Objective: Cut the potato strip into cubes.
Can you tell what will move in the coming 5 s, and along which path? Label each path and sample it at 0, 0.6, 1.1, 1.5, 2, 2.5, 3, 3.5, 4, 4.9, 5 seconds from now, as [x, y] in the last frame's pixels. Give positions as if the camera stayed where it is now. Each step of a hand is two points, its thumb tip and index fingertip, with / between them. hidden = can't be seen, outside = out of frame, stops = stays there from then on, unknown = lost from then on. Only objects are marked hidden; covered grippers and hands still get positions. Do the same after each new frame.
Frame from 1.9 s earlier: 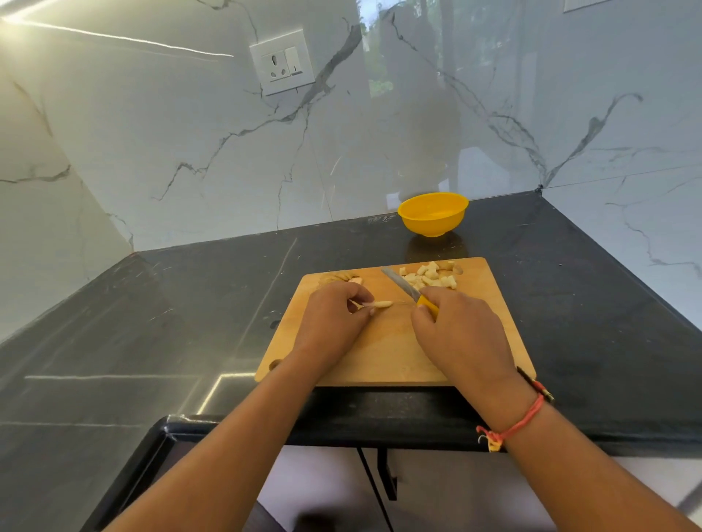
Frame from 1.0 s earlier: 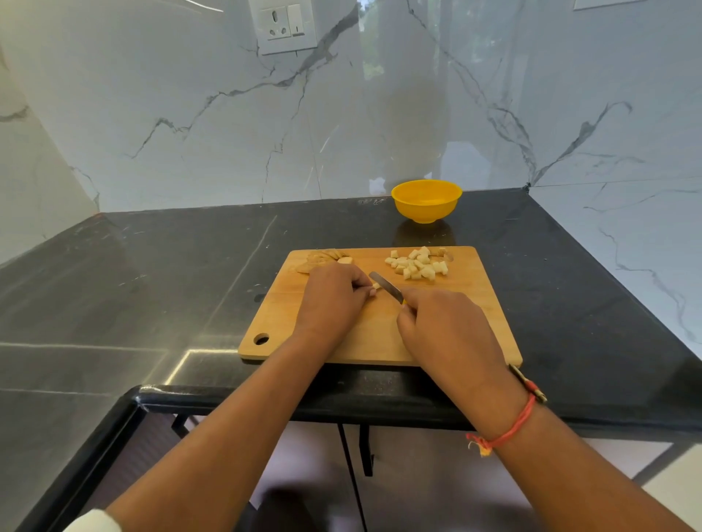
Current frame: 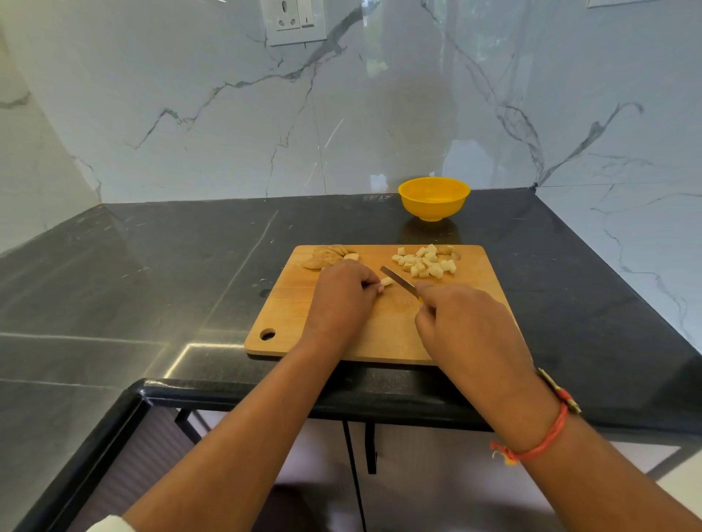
yellow-handled knife: [416, 293] [411, 301] [415, 296] [401, 297] [413, 306] [438, 282] [443, 279] [423, 287] [423, 287] [430, 290] [427, 298]
pale potato strip: [383, 283] [380, 285] [380, 284] [378, 287] [380, 285] [400, 285] [411, 273] hidden hidden hidden hidden
pale potato strip: hidden hidden hidden hidden hidden hidden hidden [351, 261] [362, 269] [384, 284] [385, 283]
left hand: [380, 278]/[382, 278] [380, 280]/[383, 280] [378, 280]/[376, 279] [377, 280]/[377, 279] [377, 278]/[376, 281] [404, 285]/[391, 265] [413, 271]/[395, 253] [357, 268]/[344, 268] [346, 270]/[342, 281] [379, 281]/[379, 274] [382, 280]/[381, 273]
right hand: [420, 291]/[407, 270] [424, 305]/[401, 277] [414, 293]/[403, 264] [400, 290]/[390, 288] [424, 306]/[406, 276] [441, 280]/[430, 254] [443, 280]/[439, 254] [425, 289]/[419, 267] [421, 290]/[418, 270] [431, 289]/[423, 260] [429, 294]/[419, 263]

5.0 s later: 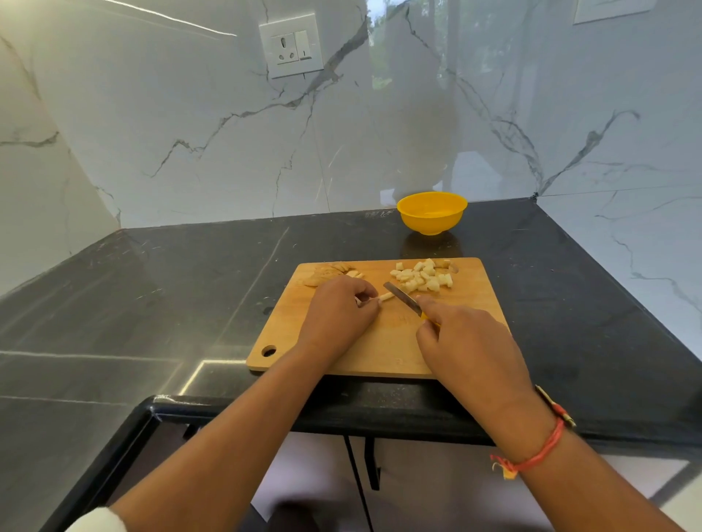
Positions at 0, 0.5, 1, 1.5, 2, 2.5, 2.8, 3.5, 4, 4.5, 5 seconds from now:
yellow-handled knife: [420, 313] [407, 311] [415, 312] [396, 308] [409, 314] [389, 312] [390, 315] [426, 288] [422, 291] [414, 297] [414, 298]
pale potato strip: [382, 298] [382, 298] [382, 297] [372, 297] [375, 299] [368, 300] [369, 302] [397, 301] hidden hidden hidden
pale potato strip: hidden hidden hidden hidden hidden hidden hidden hidden [352, 274] [351, 275] [362, 284]
left hand: [378, 295]/[378, 289] [379, 292]/[382, 291] [378, 291]/[381, 291] [369, 295]/[370, 281] [372, 295]/[369, 279] [364, 297]/[365, 285] [365, 297]/[364, 286] [395, 298]/[385, 277] [365, 276]/[356, 257] [350, 279]/[345, 285] [335, 278]/[334, 295]
right hand: [420, 309]/[411, 279] [410, 306]/[397, 278] [425, 316]/[407, 280] [400, 307]/[387, 279] [417, 321]/[403, 284] [392, 311]/[379, 282] [394, 313]/[379, 284] [426, 287]/[418, 259] [422, 292]/[416, 264] [414, 298]/[409, 269] [413, 298]/[410, 272]

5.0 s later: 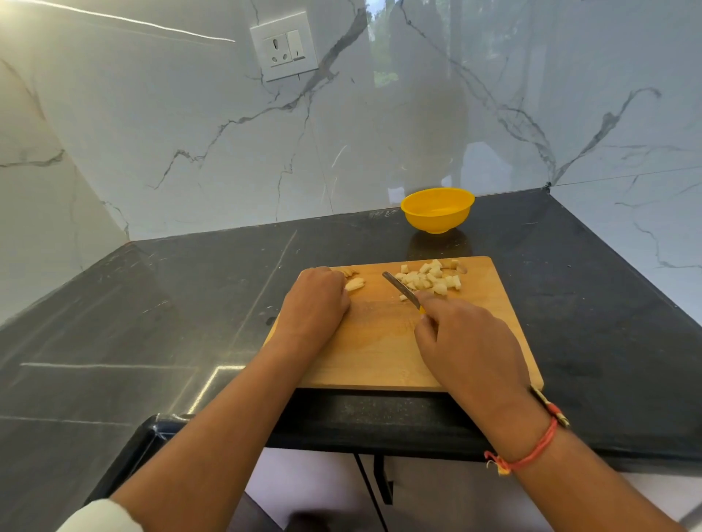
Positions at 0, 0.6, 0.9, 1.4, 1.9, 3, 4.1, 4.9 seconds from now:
yellow-handled knife: [419, 305] [414, 314] [405, 314] [402, 312] [415, 313] [391, 319] [437, 313] [409, 309]
pale potato strip: [366, 290] [380, 303] [379, 303] [379, 303] [378, 303] [369, 306] [406, 294] hidden
left hand: [338, 285]/[337, 302] [375, 300]/[376, 297] [375, 298]/[377, 299] [375, 298]/[377, 301] [371, 300]/[374, 294] [366, 302]/[362, 286] [406, 294]/[395, 273] [350, 283]/[347, 288]
right hand: [418, 305]/[413, 277] [413, 312]/[406, 285] [408, 310]/[396, 286] [409, 309]/[392, 288] [417, 318]/[403, 282] [394, 319]/[380, 293] [441, 313]/[429, 276] [407, 309]/[403, 278]

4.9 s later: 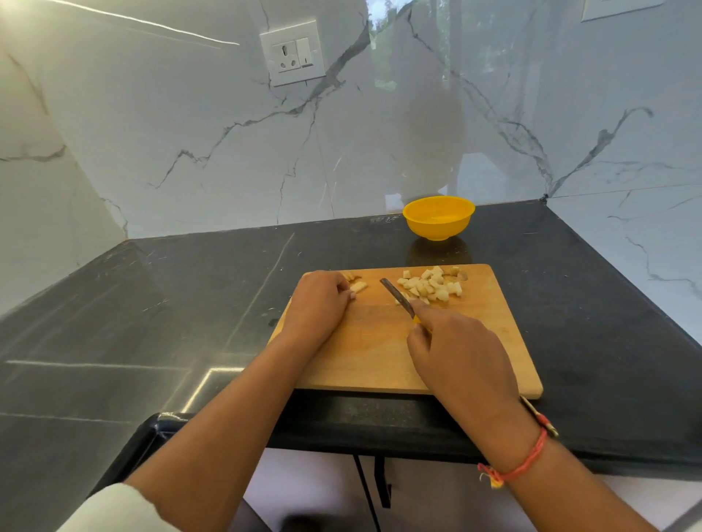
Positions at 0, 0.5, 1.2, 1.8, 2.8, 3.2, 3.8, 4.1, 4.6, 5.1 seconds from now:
yellow-handled knife: [414, 314] [414, 313] [409, 325] [412, 329] [409, 333] [389, 328] [412, 326] [422, 311] [409, 317] [406, 316]
pale potato strip: [356, 286] [354, 284] [379, 309] [381, 309] [376, 310] [366, 315] [378, 314] [392, 302] hidden hidden
left hand: [353, 287]/[349, 291] [348, 283]/[349, 290] [378, 303]/[379, 301] [378, 303]/[379, 304] [372, 308]/[362, 289] [364, 313]/[358, 299] [368, 313]/[361, 292] [393, 306]/[384, 282] [355, 291]/[345, 276] [352, 290]/[350, 294]
right hand: [411, 314]/[407, 283] [409, 314]/[408, 284] [410, 323]/[399, 297] [426, 330]/[406, 297] [417, 337]/[401, 299] [392, 329]/[376, 306] [419, 333]/[401, 298] [423, 312]/[415, 282] [411, 317]/[400, 289] [406, 315]/[399, 287]

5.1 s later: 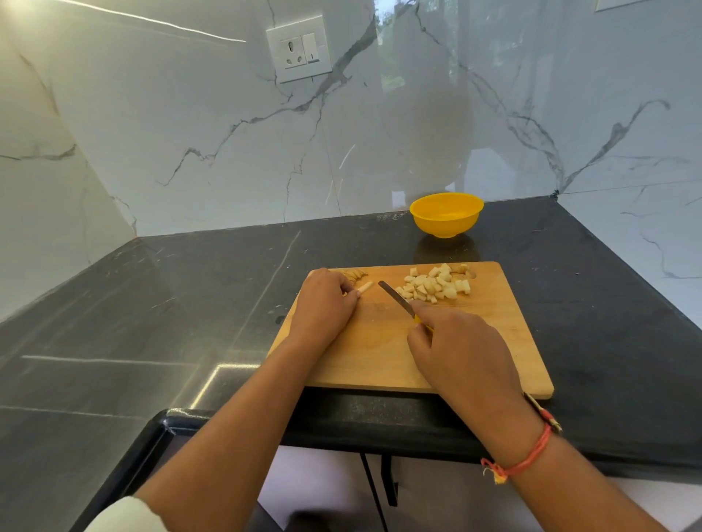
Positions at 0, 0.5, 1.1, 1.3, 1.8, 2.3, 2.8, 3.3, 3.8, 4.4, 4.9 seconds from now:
yellow-handled knife: [414, 314] [418, 315] [408, 320] [409, 322] [413, 323] [408, 335] [395, 325] [409, 343] [388, 329] [409, 331] [429, 325]
pale potato strip: [363, 287] [388, 310] [384, 307] [384, 308] [383, 310] [378, 312] [371, 313] [372, 315] [368, 316] [366, 314] [388, 310]
left hand: [359, 287]/[357, 291] [380, 304]/[375, 299] [384, 300]/[382, 301] [384, 301]/[381, 303] [374, 306]/[377, 297] [377, 307]/[365, 292] [370, 310]/[365, 297] [370, 310]/[365, 299] [365, 311]/[359, 297] [368, 310]/[361, 294] [386, 305]/[378, 293]
right hand: [413, 313]/[406, 284] [415, 314]/[409, 285] [406, 317]/[396, 298] [410, 321]/[395, 300] [415, 322]/[401, 291] [416, 337]/[399, 303] [398, 326]/[382, 307] [416, 345]/[400, 307] [389, 330]/[376, 298] [418, 340]/[399, 302] [427, 320]/[413, 302]

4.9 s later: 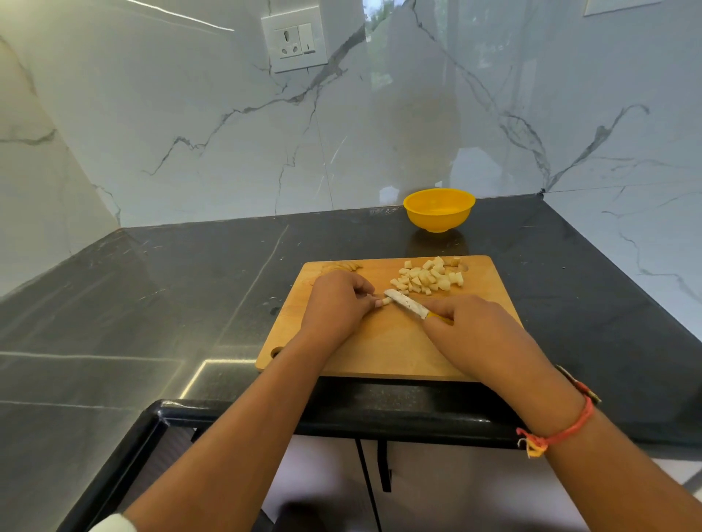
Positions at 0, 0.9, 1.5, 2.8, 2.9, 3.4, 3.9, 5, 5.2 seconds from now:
yellow-handled knife: [426, 315] [463, 300] [435, 295] [416, 302] [416, 301] [417, 302] [418, 301] [415, 317] [409, 316]
potato strip with brown skin: hidden hidden hidden hidden hidden hidden [339, 256] [382, 302] [381, 303]
left hand: [382, 296]/[374, 285] [414, 307]/[396, 276] [366, 279]/[353, 257] [344, 278]/[340, 269] [343, 277]/[340, 271] [339, 280]/[344, 269] [342, 261]/[344, 252] [380, 299]/[379, 293] [379, 299]/[379, 295]
right hand: [424, 309]/[409, 292] [464, 296]/[450, 276] [431, 291]/[427, 267] [413, 300]/[415, 276] [414, 300]/[414, 276] [414, 300]/[414, 277] [414, 300]/[414, 280] [414, 313]/[405, 296] [409, 311]/[402, 310]

